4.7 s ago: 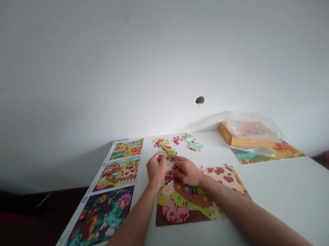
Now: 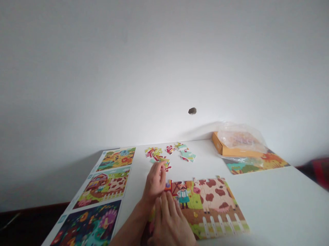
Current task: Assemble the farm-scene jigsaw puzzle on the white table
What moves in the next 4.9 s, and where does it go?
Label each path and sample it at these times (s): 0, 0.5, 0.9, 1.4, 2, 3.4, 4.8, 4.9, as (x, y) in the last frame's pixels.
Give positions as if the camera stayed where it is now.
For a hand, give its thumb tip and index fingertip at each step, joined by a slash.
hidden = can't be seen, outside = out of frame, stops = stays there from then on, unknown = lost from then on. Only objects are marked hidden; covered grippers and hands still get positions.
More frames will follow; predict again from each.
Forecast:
partly assembled farm puzzle: (195, 207) (197, 209) (195, 207) (185, 235) (184, 234) (188, 229) stops
red barn wall puzzle piece: hidden hidden (158, 195) (147, 216) hidden hidden hidden hidden
red-striped puzzle piece: hidden hidden hidden hidden hidden (164, 166) (173, 166) (173, 166)
left hand: (164, 169)/(168, 163) (177, 182)/(181, 172) (191, 214)/(194, 189) (182, 233)/(180, 205) (167, 232)/(159, 203) (167, 170)/(161, 160) (169, 167)/(171, 162) (169, 167)/(171, 164)
right hand: (146, 230)/(162, 207) (191, 205)/(193, 181) (194, 200)/(196, 181) (188, 229)/(193, 200) (212, 218)/(224, 195) (196, 162)/(198, 157) (190, 162)/(190, 159) (191, 162)/(190, 156)

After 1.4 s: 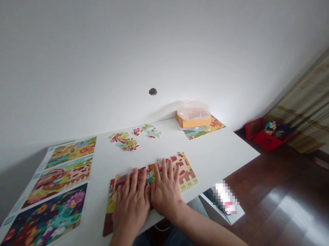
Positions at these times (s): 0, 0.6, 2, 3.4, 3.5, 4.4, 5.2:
red-striped puzzle piece: hidden hidden (128, 146) (138, 145) (138, 145) (144, 142) (146, 144)
pale blue puzzle piece: hidden hidden (150, 134) (141, 132) stops
left hand: (147, 187)/(146, 171) (136, 191)/(127, 175) (132, 149)/(125, 142) (134, 146)/(136, 142) (134, 146)/(136, 144) (140, 148)/(140, 139) (139, 147)/(142, 144)
right hand: (151, 182)/(156, 164) (170, 171)/(180, 155) (161, 138)/(163, 134) (154, 138)/(155, 137) (155, 138)/(155, 134) (149, 143)/(149, 146) (150, 143)/(151, 151)

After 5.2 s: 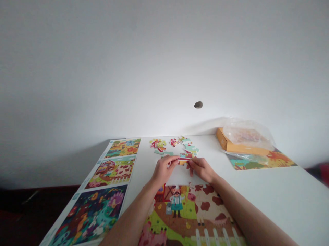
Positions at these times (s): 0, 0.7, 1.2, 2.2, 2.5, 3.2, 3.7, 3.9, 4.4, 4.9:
red-striped puzzle piece: (185, 159) (173, 154) (175, 154) stops
green puzzle piece: (190, 161) (190, 161) (190, 159) (188, 163) (186, 164) (184, 168) stops
left hand: (177, 161)/(180, 158) (168, 156)/(169, 152) (174, 162)/(177, 158) (178, 165)/(181, 161) (182, 170)/(184, 163) (180, 168)/(181, 166) (180, 167)/(180, 169) (180, 167)/(180, 169) (180, 167)/(179, 169) (179, 165)/(182, 159)
right hand: (189, 160)/(188, 169) (197, 153)/(197, 152) (190, 164)/(189, 157) (188, 169)/(185, 157) (189, 165)/(183, 160) (188, 166)/(188, 167) (189, 167)/(186, 166) (189, 167)/(186, 165) (190, 167)/(186, 165) (189, 166)/(184, 158)

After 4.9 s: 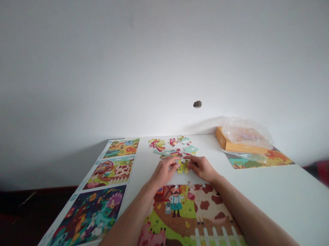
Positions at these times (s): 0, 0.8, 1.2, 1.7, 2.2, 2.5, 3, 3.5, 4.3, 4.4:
green puzzle piece: (183, 166) (182, 163) (181, 163) (181, 163) (178, 157) (171, 155) (170, 158) (182, 165) hidden hidden
pale blue puzzle piece: (190, 150) (190, 150) (190, 150) (190, 150) (190, 150) (191, 150) (190, 152) (191, 156) (184, 164) (185, 164)
left hand: (179, 164)/(181, 159) (175, 161)/(178, 159) (176, 163)/(179, 158) (177, 164)/(181, 156) (172, 159)/(174, 158) (169, 156)/(170, 154) (167, 155)/(166, 151) (177, 164)/(178, 153) (169, 161)/(168, 153) (169, 161)/(169, 153)
right hand: (189, 165)/(183, 158) (187, 164)/(187, 167) (186, 166)/(186, 168) (186, 166)/(187, 170) (197, 153)/(197, 154) (208, 145)/(206, 147) (194, 160)/(191, 152) (191, 161)/(191, 152) (187, 170)/(186, 156) (187, 173)/(185, 158)

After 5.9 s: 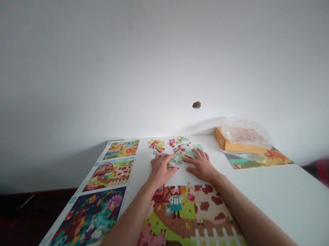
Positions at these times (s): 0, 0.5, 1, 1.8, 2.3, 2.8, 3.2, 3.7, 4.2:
barn roof peak puzzle piece: (154, 146) (159, 154) (160, 156) (179, 165) (184, 164) (184, 165) (186, 167) (181, 159) (170, 155)
left hand: (174, 167)/(175, 156) (162, 160)/(160, 152) (161, 159)/(159, 151) (179, 164)/(179, 161) (180, 166)/(180, 163) (180, 166)/(180, 164) (183, 172)/(182, 168) (179, 166)/(178, 164) (168, 158)/(167, 157)
right hand: (188, 169)/(184, 159) (188, 170)/(185, 159) (188, 170)/(185, 159) (188, 166)/(188, 169) (190, 158)/(193, 162) (190, 159)/(193, 163) (192, 161)/(194, 165) (202, 151)/(202, 156) (197, 158)/(193, 153)

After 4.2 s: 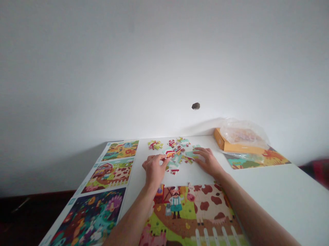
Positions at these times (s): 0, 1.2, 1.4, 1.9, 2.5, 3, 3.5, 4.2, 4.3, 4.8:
green puzzle piece: (188, 160) (187, 158) (188, 157) (191, 159) (192, 160) (191, 161) (185, 166) (183, 166) (182, 167) (179, 164)
barn roof peak puzzle piece: (170, 155) (166, 155) (164, 153) (161, 153) stops
left hand: (168, 158)/(167, 158) (177, 171)/(183, 162) (170, 166)/(175, 161) (172, 166)/(176, 156) (168, 164)/(174, 158) (167, 164)/(175, 158) (183, 178)/(184, 170) (179, 172)/(182, 167) (178, 172)/(182, 167) (173, 168)/(181, 163)
right hand: (196, 159)/(193, 154) (193, 162)/(187, 155) (190, 167)/(185, 162) (192, 160)/(190, 160) (194, 158)/(195, 148) (196, 161)/(193, 151) (188, 168)/(185, 160) (188, 169)/(184, 164) (189, 168)/(185, 162) (194, 160)/(195, 146)

